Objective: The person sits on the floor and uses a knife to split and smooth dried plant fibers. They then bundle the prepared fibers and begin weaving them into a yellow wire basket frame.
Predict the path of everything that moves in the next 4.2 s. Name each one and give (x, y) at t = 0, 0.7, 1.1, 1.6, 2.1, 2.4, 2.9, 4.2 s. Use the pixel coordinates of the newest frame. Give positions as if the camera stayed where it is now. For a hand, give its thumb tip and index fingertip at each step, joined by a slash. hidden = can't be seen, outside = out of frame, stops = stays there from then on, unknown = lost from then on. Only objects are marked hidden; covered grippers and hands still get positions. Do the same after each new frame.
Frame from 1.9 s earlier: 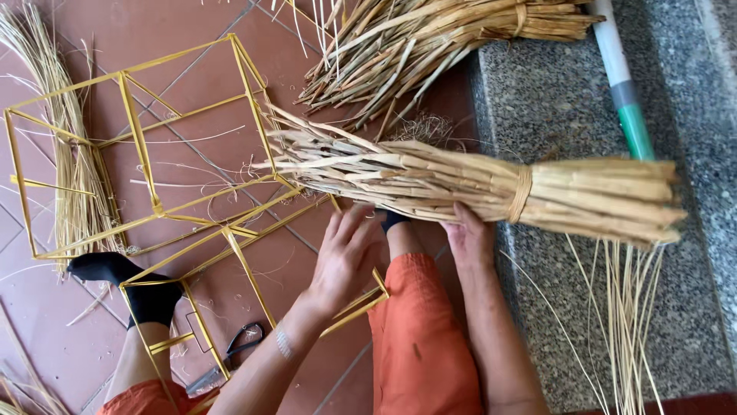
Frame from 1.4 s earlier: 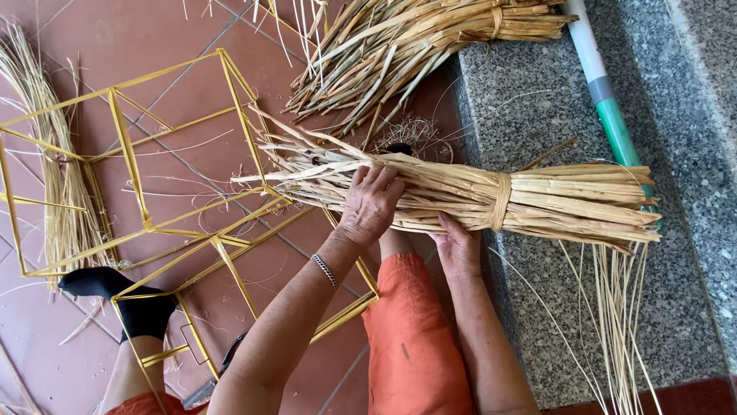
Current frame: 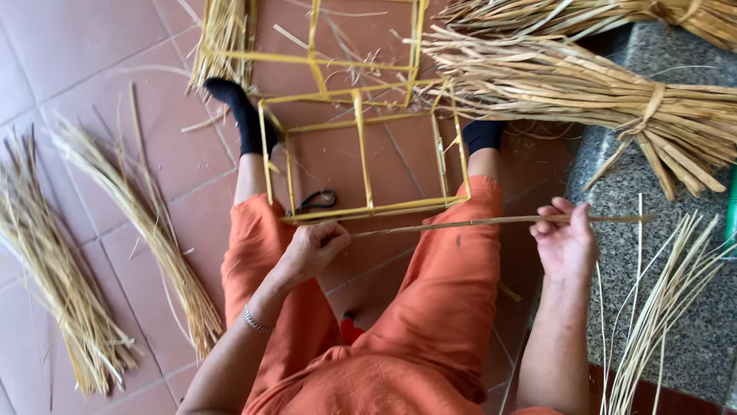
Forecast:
yellow wire basket frame: (364, 152) (364, 152) (361, 161) (366, 169) (363, 197) (362, 197) (359, 186) (378, 195)
thick flat dried fiber strand: (495, 220) (397, 259) (458, 217) (489, 200) (502, 237) (512, 240) (542, 281) (473, 311)
left hand: (345, 240)/(343, 243) (306, 266)/(302, 252) (285, 206)/(273, 197) (263, 209)/(259, 202) (252, 246)/(247, 239) (267, 243)/(252, 224) (422, 250)/(431, 238) (380, 216)/(389, 221)
right hand: (588, 209)/(562, 207) (406, 262)/(404, 258) (471, 197)/(472, 198) (478, 210)/(481, 199) (489, 245)/(494, 230) (501, 238)/(509, 229) (531, 301)/(536, 292) (466, 299)/(456, 296)

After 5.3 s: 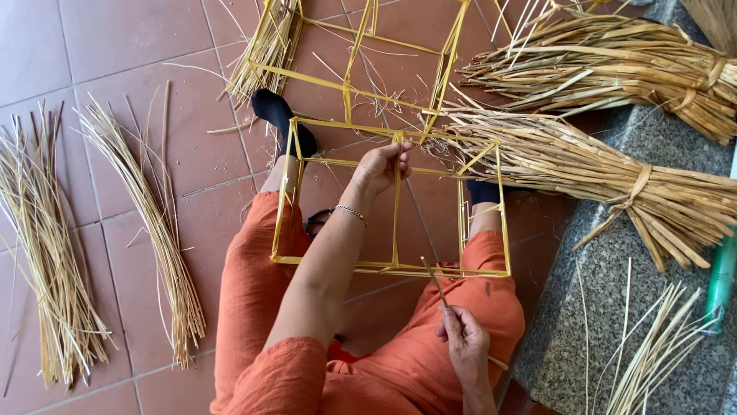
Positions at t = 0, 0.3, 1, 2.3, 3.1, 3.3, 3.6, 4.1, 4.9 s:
yellow wire basket frame: (395, 202) (400, 202) (417, 188) (389, 196) (385, 203) (379, 201) (383, 196) (396, 196) (398, 196)
thick flat dried fiber strand: (453, 319) (451, 327) (449, 350) (420, 338) (379, 333) (375, 332) (350, 333) (358, 189) (296, 300)
left hand: (398, 143)/(409, 148) (406, 145)/(410, 150) (429, 129)/(423, 141) (295, 264)/(298, 256) (276, 247)/(283, 243) (272, 252)/(274, 249) (272, 265)/(274, 255) (283, 263)/(285, 246) (287, 259)/(290, 238)
right hand: (447, 312)/(440, 310) (443, 317)/(437, 316) (428, 329)/(426, 323) (352, 300)/(349, 293) (308, 281)/(303, 274) (307, 280)/(302, 277) (278, 314)/(280, 303) (290, 204)/(298, 199) (280, 309)/(282, 302)

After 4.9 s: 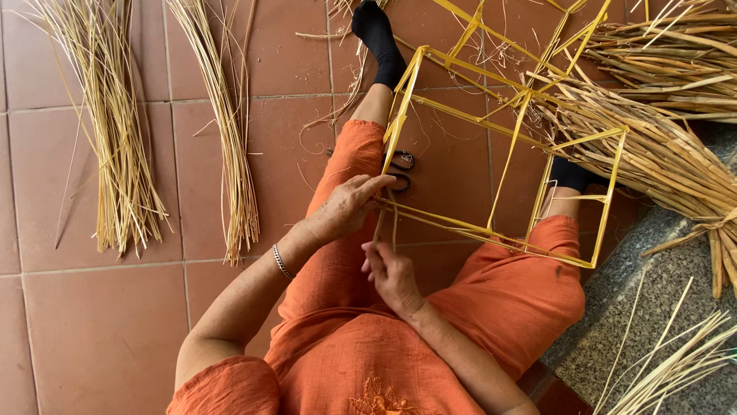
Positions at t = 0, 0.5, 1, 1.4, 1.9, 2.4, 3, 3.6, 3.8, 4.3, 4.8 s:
yellow wire basket frame: (504, 161) (509, 159) (499, 160) (507, 163) (454, 125) (447, 111) (489, 122) (524, 155) stops
thick flat dried fiber strand: (382, 244) (484, 169) (436, 169) (408, 255) (391, 229) (388, 224) (453, 237) (465, 232) (447, 224) (430, 255) (486, 221)
thin pale fiber strip: hidden hidden hidden hidden hidden hidden (641, 231) (385, 135) (356, 106) (421, 95) (434, 85)
left hand: (379, 203)/(390, 183) (375, 204)/(392, 190) (380, 203)/(382, 200) (372, 198)/(390, 184) (361, 175)/(366, 169) (353, 171)/(356, 170) (442, 204)/(459, 193) (412, 163)/(423, 163) (412, 168)/(418, 168) (415, 129)/(419, 122) (420, 166)/(413, 169)
right hand: (364, 251)/(363, 243) (516, 136)/(487, 134) (384, 230)/(395, 211) (384, 262)/(382, 258) (576, 310)/(581, 308) (583, 328)/(588, 328) (644, 302)/(652, 303) (472, 252)/(469, 241) (442, 239)/(442, 219) (423, 262)/(419, 257) (492, 222)/(471, 228)

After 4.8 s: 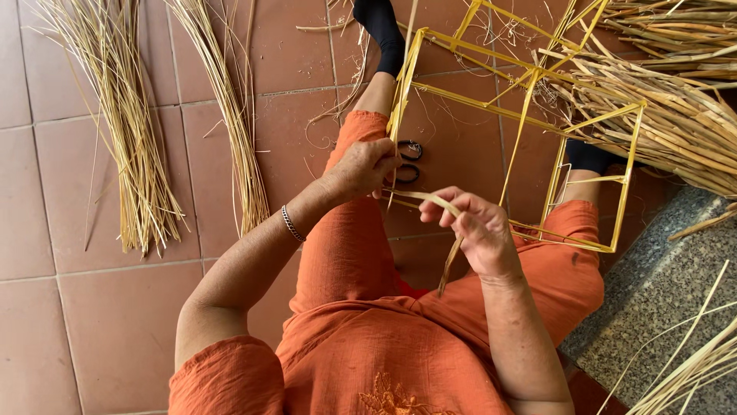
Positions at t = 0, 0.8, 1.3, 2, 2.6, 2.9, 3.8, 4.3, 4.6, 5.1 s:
thick flat dried fiber strand: (458, 216) (494, 131) (489, 119) (399, 235) (478, 189) (507, 170) (466, 202) (494, 165) (417, 239) (412, 271)
thin pale fiber strip: (404, 75) (404, 78) (435, 78) (417, 74) (467, 72) (472, 79) (430, 73) (497, 106) (426, 72) (374, 59)
left hand: (399, 162)/(393, 165) (394, 188)/(400, 186) (394, 191)/(392, 191) (393, 182)/(403, 177) (398, 196)/(399, 185) (394, 196)/(399, 185) (397, 203)/(402, 178) (396, 208)/(403, 200) (394, 200)/(403, 186) (386, 189)/(401, 177)
right hand: (463, 217)/(445, 224) (507, 149)/(458, 146) (387, 219)/(385, 205) (395, 236)/(391, 243) (509, 179)/(493, 189) (523, 159)/(505, 170) (483, 205)/(455, 216) (518, 172)/(467, 180) (409, 234)/(404, 228) (398, 272)/(405, 271)

